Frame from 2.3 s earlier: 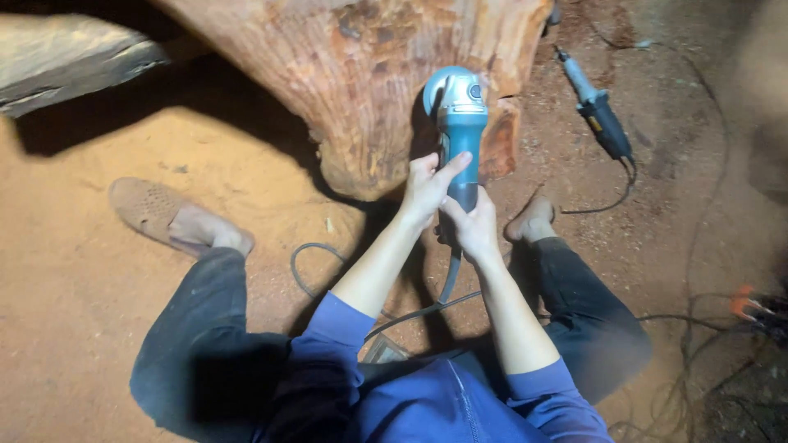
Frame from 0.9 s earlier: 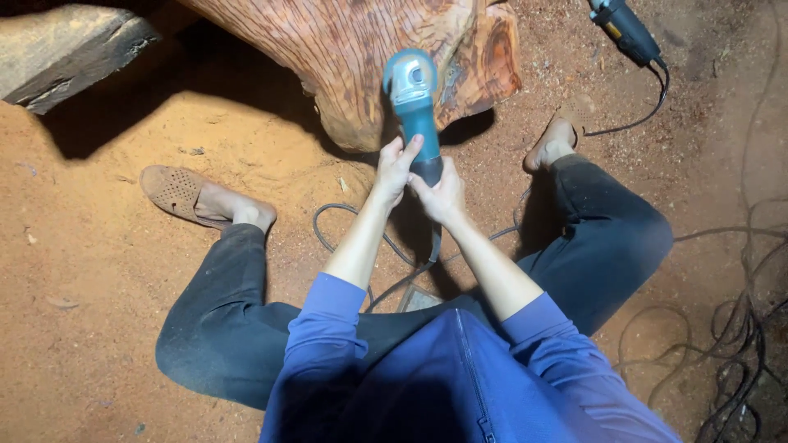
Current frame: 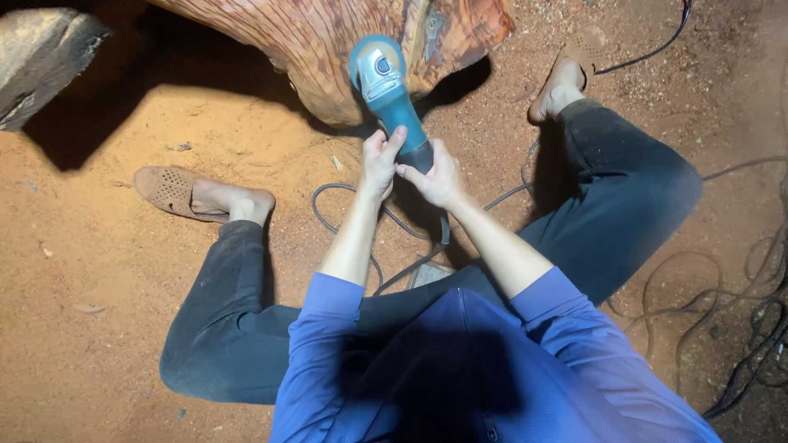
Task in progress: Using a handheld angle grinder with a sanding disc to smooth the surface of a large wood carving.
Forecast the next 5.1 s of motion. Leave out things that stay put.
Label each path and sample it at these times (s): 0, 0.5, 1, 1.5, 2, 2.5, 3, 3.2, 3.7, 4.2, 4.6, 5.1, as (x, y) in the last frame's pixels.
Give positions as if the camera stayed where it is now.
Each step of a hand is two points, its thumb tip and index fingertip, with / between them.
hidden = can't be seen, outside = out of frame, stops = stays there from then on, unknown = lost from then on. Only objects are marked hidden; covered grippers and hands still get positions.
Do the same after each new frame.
teal angle grinder with sanding disc: (390, 105) (399, 112) (396, 118) (392, 126) (404, 116) (438, 111) (427, 141) (407, 147) (397, 132) (394, 119) (405, 118) (419, 98)
left hand: (401, 130)/(404, 133) (411, 140)/(409, 140) (409, 144)/(408, 143) (403, 148)/(407, 146) (425, 148)/(420, 141) (456, 149)/(446, 141) (436, 167)/(435, 156) (420, 170)/(422, 164) (410, 161)/(408, 157) (403, 146)/(403, 146) (413, 143)/(413, 143) (428, 123)/(428, 127)
right hand: (398, 169)/(420, 150) (399, 180)/(421, 163) (401, 184)/(423, 166) (406, 187)/(427, 166) (413, 179)/(436, 161) (433, 179)/(453, 166) (427, 189)/(449, 171) (417, 194)/(438, 176) (401, 193)/(423, 176) (392, 187)/(413, 172) (399, 182)/(422, 168) (422, 163)/(440, 150)

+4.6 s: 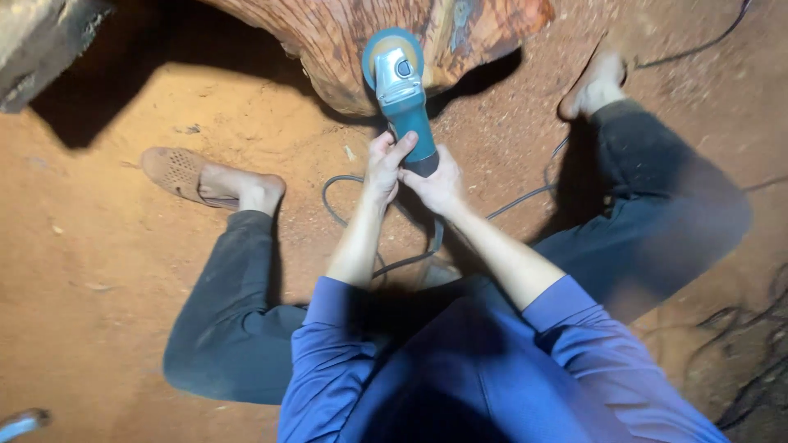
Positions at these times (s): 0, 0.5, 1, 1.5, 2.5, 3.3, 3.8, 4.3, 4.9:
teal angle grinder with sanding disc: (404, 103) (418, 83) (430, 57) (433, 68) (403, 92) (474, 66) (480, 54) (496, 37) (511, 30)
left hand: (412, 133)/(413, 131) (427, 114)/(429, 115) (449, 95)/(445, 101) (454, 105)/(446, 106) (418, 122)/(419, 122) (490, 111)/(478, 97) (499, 96)/(485, 87) (509, 79)/(494, 63) (524, 76)/(494, 50)
right hand: (398, 173)/(423, 156) (422, 154)/(442, 139) (424, 140)/(444, 116) (430, 150)/(450, 124) (409, 166)/(430, 143) (446, 145)/(472, 121) (452, 131)/(490, 87) (474, 119)/(495, 77) (497, 100)/(505, 63)

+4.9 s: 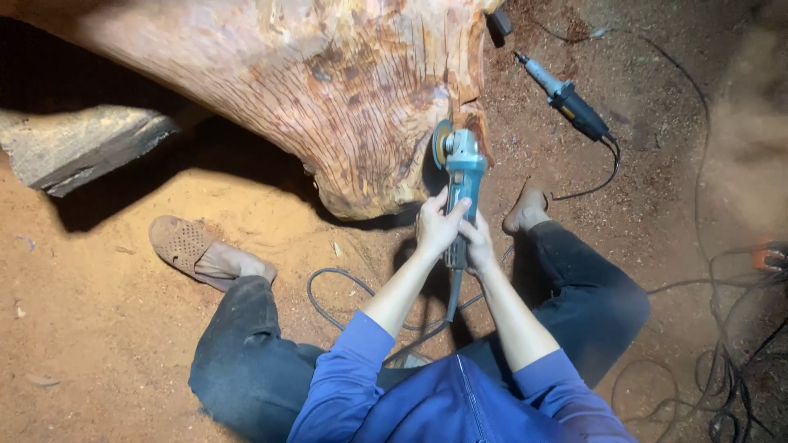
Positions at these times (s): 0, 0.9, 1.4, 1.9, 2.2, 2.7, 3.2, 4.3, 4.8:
teal angle grinder with sanding disc: (463, 176) (450, 190) (440, 209) (436, 192) (423, 210) (433, 208) (435, 202) (445, 209) (447, 214)
left hand: (474, 201)/(452, 187) (467, 252)/(445, 228) (457, 275)/(435, 256) (446, 258)/(426, 238) (445, 271)/(430, 255) (439, 279)/(430, 248) (439, 268)/(419, 242) (453, 273)/(424, 224) (452, 279)/(424, 228)
right hand: (455, 215)/(458, 196) (454, 172)/(477, 155) (443, 198)/(452, 188) (431, 188)/(456, 169) (410, 208)/(437, 182) (418, 220)/(451, 191) (436, 201)/(455, 182) (462, 196)/(454, 189) (462, 207)/(452, 198)

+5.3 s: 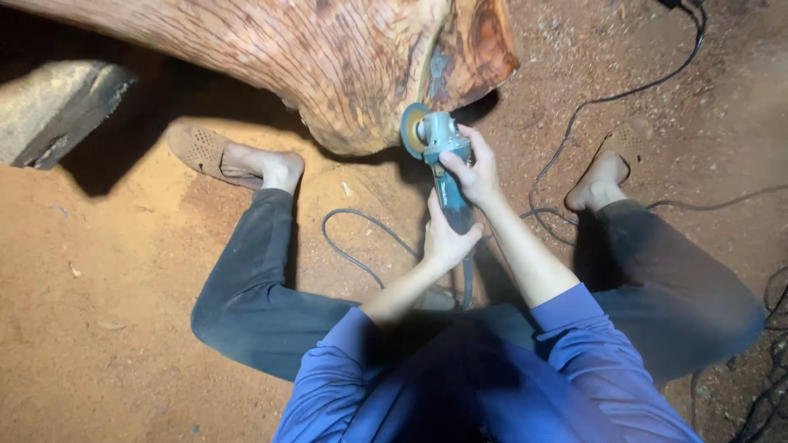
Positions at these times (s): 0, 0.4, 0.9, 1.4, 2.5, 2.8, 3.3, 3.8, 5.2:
teal angle grinder with sanding disc: (447, 161) (436, 153) (440, 161) (446, 164) (431, 170) (412, 159) (390, 141) (373, 146) (377, 127)
left hand: (483, 222)/(438, 177) (470, 214)/(439, 189) (465, 217)/(442, 200) (468, 220)/(444, 206) (440, 219)/(429, 202) (429, 212)/(420, 195) (416, 198)/(406, 182) (371, 182)/(365, 173) (392, 136)/(395, 150)
right hand: (440, 153)/(455, 124) (428, 155)/(447, 118) (433, 160)/(448, 126) (442, 159)/(459, 131) (404, 192)/(420, 180) (387, 189)/(410, 168) (370, 167)/(381, 154) (366, 178)/(376, 159) (382, 155)/(397, 138)

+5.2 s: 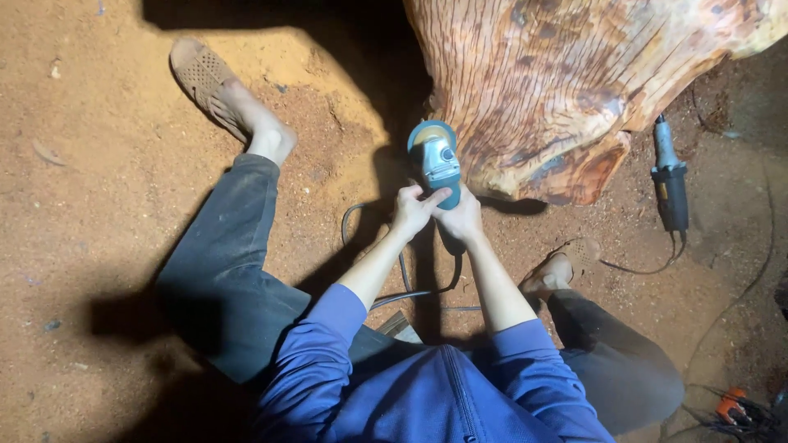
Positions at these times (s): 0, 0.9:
left hand: (446, 191)/(435, 201) (462, 181)/(443, 195)

